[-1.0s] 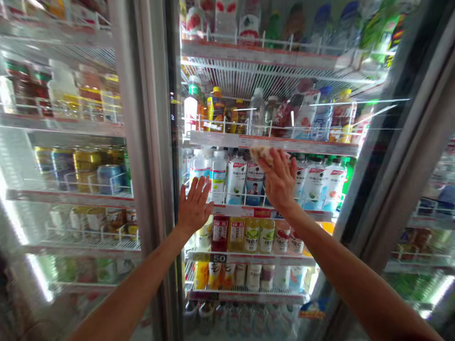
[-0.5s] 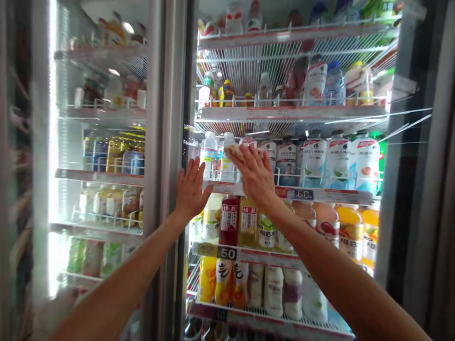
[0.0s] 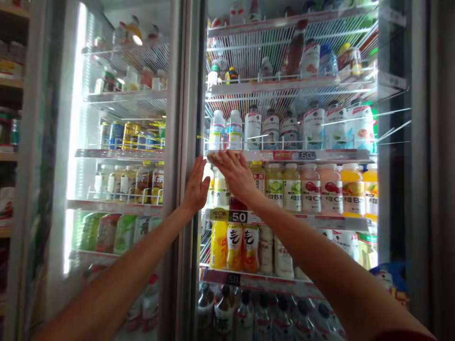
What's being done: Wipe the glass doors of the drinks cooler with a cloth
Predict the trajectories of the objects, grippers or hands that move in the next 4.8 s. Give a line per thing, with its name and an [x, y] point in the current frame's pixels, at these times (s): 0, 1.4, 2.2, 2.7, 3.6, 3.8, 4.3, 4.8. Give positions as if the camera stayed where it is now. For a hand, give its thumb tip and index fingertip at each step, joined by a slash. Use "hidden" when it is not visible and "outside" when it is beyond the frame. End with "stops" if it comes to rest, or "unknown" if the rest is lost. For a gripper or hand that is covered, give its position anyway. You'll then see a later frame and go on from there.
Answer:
small beige cloth: [217, 157] [297, 169] [369, 211] [364, 221] [292, 235] [373, 232] [372, 235] [398, 224]
left hand: [210, 180]/[208, 161] [244, 218]/[242, 200] [257, 228]/[255, 210] [257, 228]/[255, 210] [254, 238]/[255, 221] [254, 240]/[253, 223] [254, 242]/[253, 225] [250, 247]/[252, 231]
right hand: [226, 174]/[213, 159] [299, 188]/[289, 174] [367, 230]/[357, 213] [356, 238]/[352, 219] [294, 251]/[283, 236] [355, 247]/[366, 228] [356, 251]/[365, 232] [378, 235]/[387, 218]

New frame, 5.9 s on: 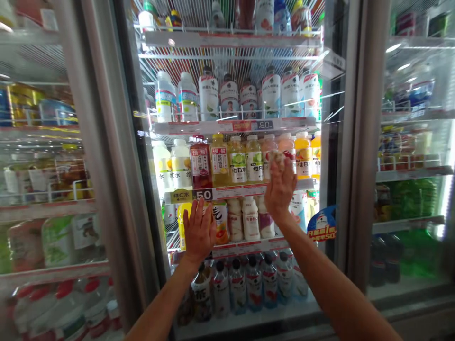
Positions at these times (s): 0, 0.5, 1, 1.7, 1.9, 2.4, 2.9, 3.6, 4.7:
small beige cloth: [277, 161] [250, 182] [240, 192] [188, 213] [188, 216] [182, 235] [214, 249] [206, 217] [281, 228]
left hand: [213, 221]/[213, 204] [260, 195]/[260, 182] [244, 205]/[247, 194] [198, 227]/[201, 219] [197, 229]/[199, 220] [192, 249]/[196, 241] [211, 264]/[217, 258] [209, 232]/[215, 227] [278, 236]/[288, 232]
right hand: [274, 179]/[276, 159] [280, 198]/[288, 180] [274, 195]/[276, 178] [273, 198]/[277, 182] [272, 200]/[276, 183] [272, 208]/[275, 191] [273, 208]/[276, 192] [274, 211]/[275, 195] [310, 223]/[309, 206]

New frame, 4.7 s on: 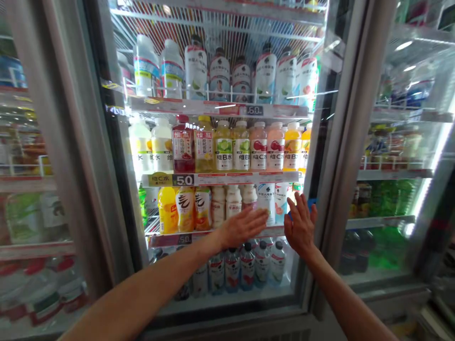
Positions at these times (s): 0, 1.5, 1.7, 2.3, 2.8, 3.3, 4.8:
small beige cloth: [259, 217] [249, 190] [240, 222] [184, 195] [146, 188] [173, 173] hidden
left hand: [254, 225]/[265, 221] [246, 208]/[257, 204] [233, 232]/[243, 228] [177, 212]/[191, 206] [154, 210]/[161, 199] [177, 197]/[186, 189] [294, 199]/[305, 197]
right hand: [288, 214]/[288, 197] [285, 217]/[286, 200] [265, 215]/[265, 198] [237, 218]/[231, 202] [234, 221]/[225, 207] [246, 220]/[241, 204] [317, 214]/[324, 195]

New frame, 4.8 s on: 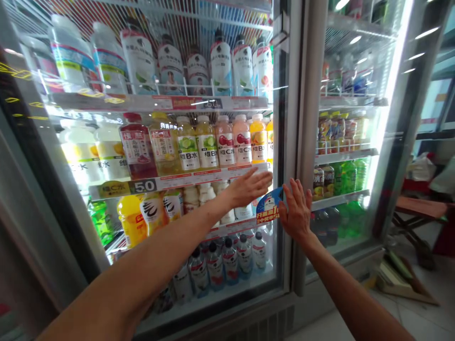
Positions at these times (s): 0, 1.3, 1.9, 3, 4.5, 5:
small beige cloth: hidden [219, 135] [128, 201] [70, 189] [200, 170] hidden
left hand: [260, 191]/[271, 187] [218, 161]/[230, 156] [120, 214]/[134, 208] [86, 209]/[93, 195] [197, 179]/[206, 176] [243, 175]/[252, 171]
right hand: [281, 202]/[284, 184] [258, 190]/[262, 170] [201, 198]/[193, 179] [187, 199]/[174, 181] [231, 187]/[228, 168] [270, 185]/[271, 166]

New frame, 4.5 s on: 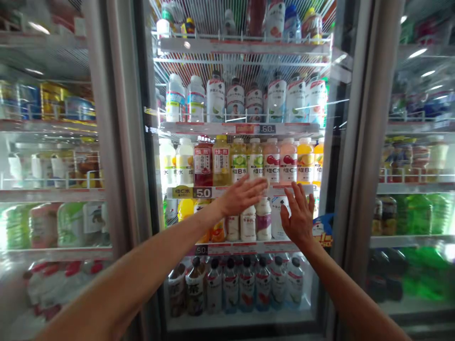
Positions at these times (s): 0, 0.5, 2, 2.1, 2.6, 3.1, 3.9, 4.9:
small beige cloth: [257, 186] hidden [234, 182] [255, 179] [224, 173] [204, 161] [182, 209] [258, 215]
left hand: [254, 194]/[261, 191] [295, 195]/[304, 192] [207, 187]/[199, 166] [204, 189]/[197, 170] [194, 188]/[188, 169] [177, 183]/[169, 165] [144, 244]/[141, 224] [215, 248]/[214, 230]
right hand: [284, 205]/[286, 187] [325, 209]/[329, 191] [232, 193]/[227, 178] [251, 188]/[247, 175] [222, 184]/[213, 174] [207, 174]/[197, 161] [174, 233]/[164, 227] [251, 232]/[247, 219]

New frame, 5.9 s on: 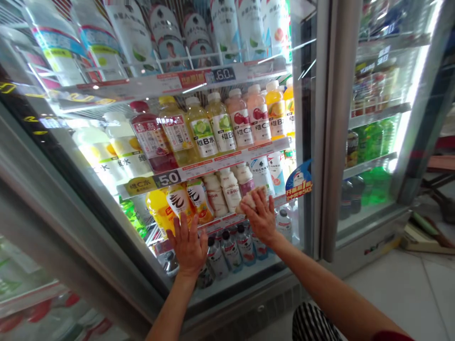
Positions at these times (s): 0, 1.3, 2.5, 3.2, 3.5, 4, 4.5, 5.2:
small beige cloth: [252, 200] [270, 176] [278, 155] [251, 173] [234, 177] [219, 177] [203, 183] [129, 212]
right hand: [252, 208]/[244, 199] [265, 188]/[262, 174] [273, 169]/[275, 151] [256, 180]/[245, 170] [240, 186]/[227, 177] [226, 187]/[208, 182] [208, 193]/[187, 190] [141, 226]/[113, 229]

